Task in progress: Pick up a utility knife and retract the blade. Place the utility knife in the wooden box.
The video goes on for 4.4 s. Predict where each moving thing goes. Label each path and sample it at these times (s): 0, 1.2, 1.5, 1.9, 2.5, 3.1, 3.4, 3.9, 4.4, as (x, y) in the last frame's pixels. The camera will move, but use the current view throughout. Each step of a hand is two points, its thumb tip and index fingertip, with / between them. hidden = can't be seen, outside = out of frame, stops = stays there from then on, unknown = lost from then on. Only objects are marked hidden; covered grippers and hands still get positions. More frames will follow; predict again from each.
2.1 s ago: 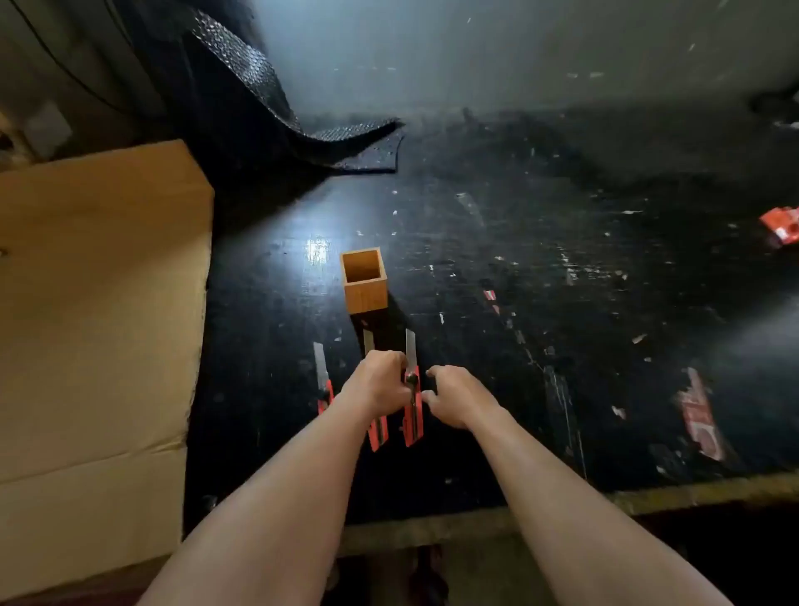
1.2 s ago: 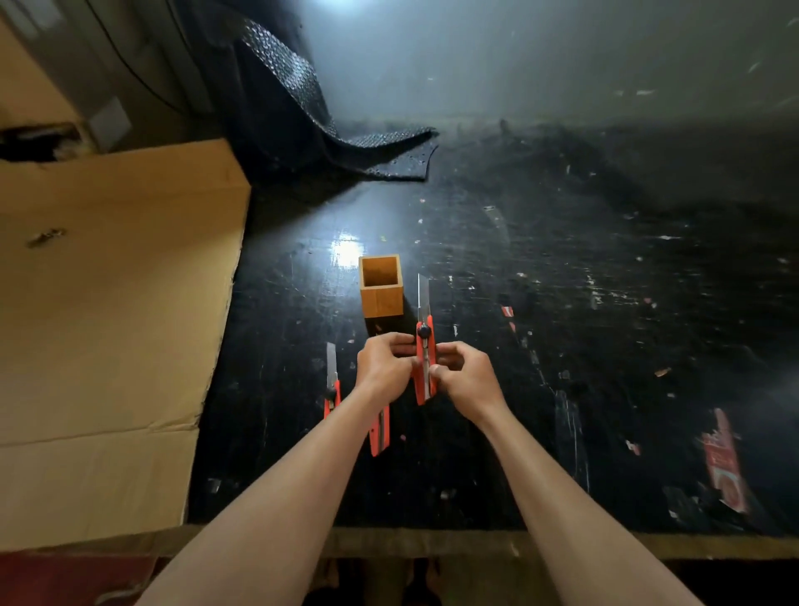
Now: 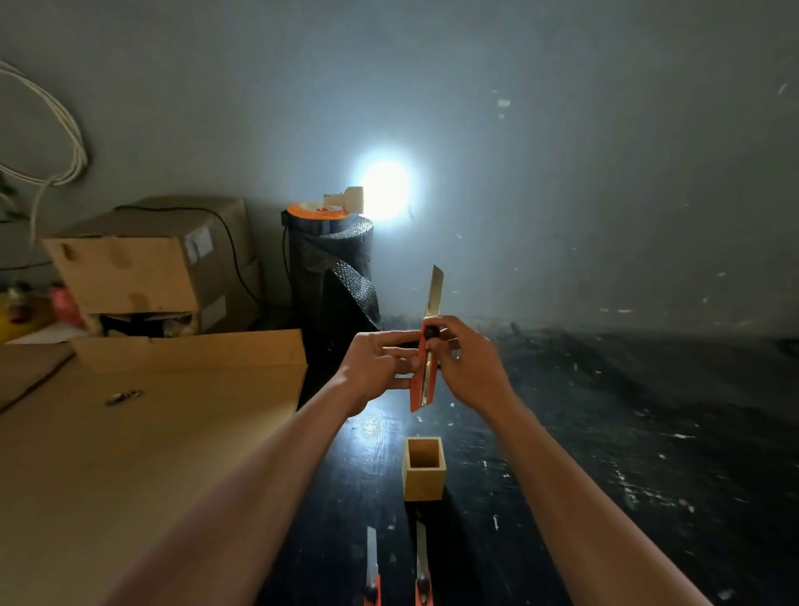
red utility knife: (427, 355) (420, 318) (420, 318) (422, 317) (418, 322) (423, 360) (426, 379) (429, 422) (430, 426)
left hand: (416, 356)/(426, 339) (411, 331)/(418, 302) (412, 332)/(416, 300) (413, 331)/(417, 298) (411, 338)/(413, 306) (417, 378)/(422, 350) (414, 412)/(407, 393) (428, 468)/(407, 431) (426, 467)/(406, 429)
right hand: (433, 337)/(427, 323) (418, 353)/(414, 335) (411, 351)/(415, 332) (416, 349)/(415, 333) (415, 355)/(417, 344) (423, 340)/(428, 336) (427, 374)/(432, 370) (431, 423)/(432, 422) (439, 428)/(437, 418)

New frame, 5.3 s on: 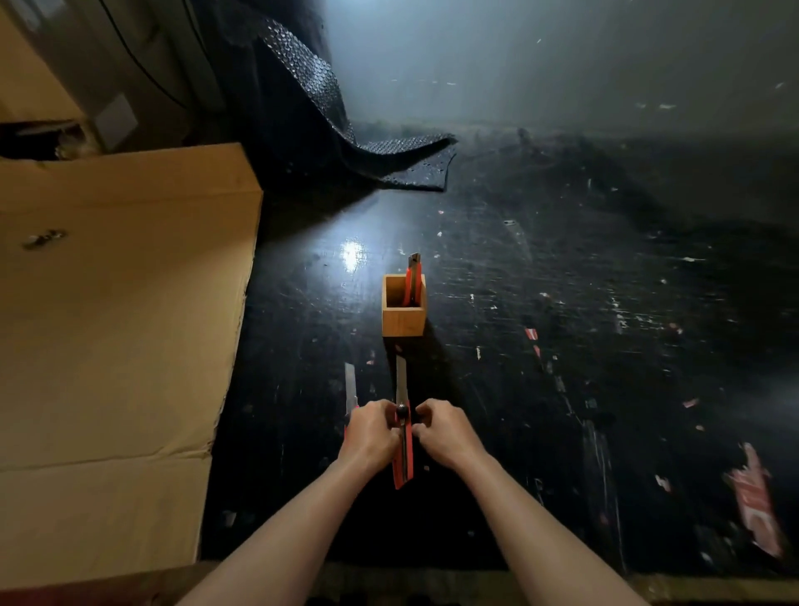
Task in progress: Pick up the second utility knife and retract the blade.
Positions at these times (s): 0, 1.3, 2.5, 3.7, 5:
red utility knife: (402, 431) (390, 192) (405, 119) (404, 126) (402, 236)
left hand: (401, 427)/(402, 410) (381, 215)/(391, 175) (393, 139)/(402, 91) (391, 142)/(398, 91) (383, 253)/(379, 233)
right hand: (414, 424)/(415, 407) (399, 168)/(403, 140) (406, 181)/(404, 162) (397, 182)/(409, 166) (401, 208)/(408, 203)

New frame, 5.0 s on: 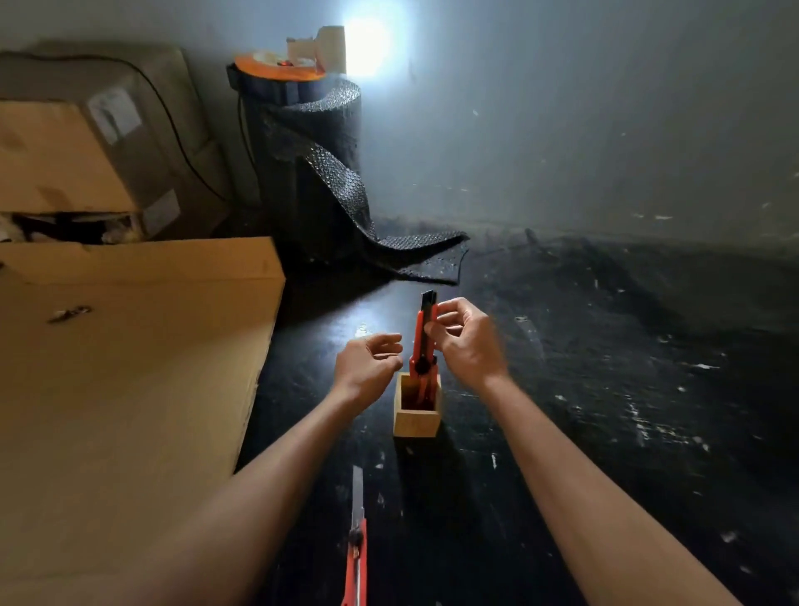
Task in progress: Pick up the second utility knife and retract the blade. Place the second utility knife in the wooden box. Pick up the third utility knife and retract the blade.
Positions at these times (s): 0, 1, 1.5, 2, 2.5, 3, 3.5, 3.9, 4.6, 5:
red utility knife: (424, 347) (416, 384) (429, 405) stops
red utility knife: (356, 550) (356, 550) (356, 550) (342, 594) (358, 549) (416, 429) (450, 339) (434, 296) (447, 303) (448, 310)
left hand: (403, 359)/(399, 337) (412, 414)/(393, 376) (357, 503)/(353, 473) (350, 596)/(355, 567) (367, 515)/(374, 484) (406, 378)/(408, 346) (419, 310)/(426, 276) (412, 277)/(416, 244) (417, 280)/(419, 247) (418, 291)/(422, 255)
right hand: (424, 320)/(431, 316) (427, 373)/(427, 363) (387, 485)/(389, 467) (352, 594)/(349, 575) (379, 519)/(379, 486) (425, 340)/(426, 335) (440, 274)/(439, 260) (422, 305)/(425, 292) (423, 315)/(438, 298) (421, 320)/(441, 301)

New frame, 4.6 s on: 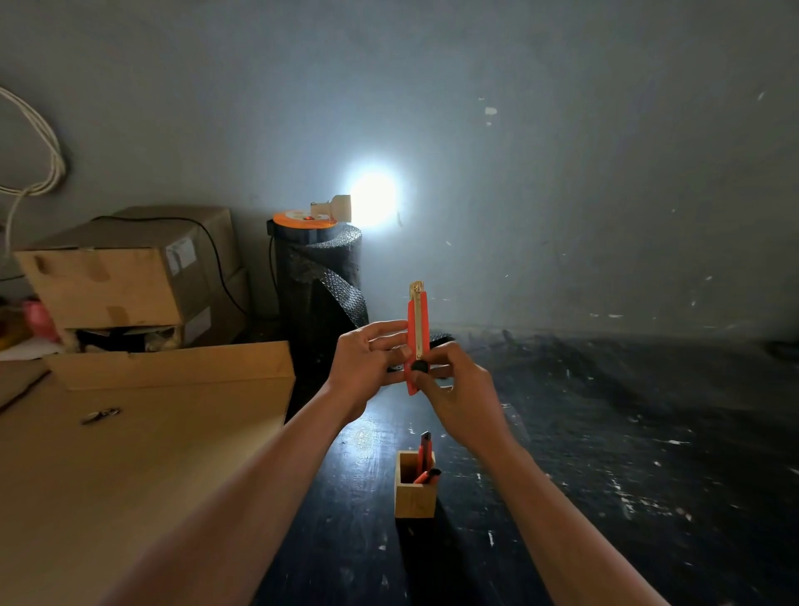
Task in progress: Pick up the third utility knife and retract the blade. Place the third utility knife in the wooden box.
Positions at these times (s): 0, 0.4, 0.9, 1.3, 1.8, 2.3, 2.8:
red utility knife: (417, 337) (418, 340) (419, 345) (412, 355) (414, 393) (406, 445) (407, 457)
left hand: (407, 352)/(407, 331) (408, 359)/(409, 336) (407, 362)/(409, 339) (402, 372)/(405, 350) (407, 415)/(403, 396) (413, 485)/(391, 445) (415, 484)/(401, 450)
right hand: (411, 371)/(420, 359) (410, 375)/(422, 361) (410, 379)/(424, 369) (415, 377)/(420, 355) (415, 369)/(422, 372) (406, 428)/(412, 428) (414, 436)/(414, 432)

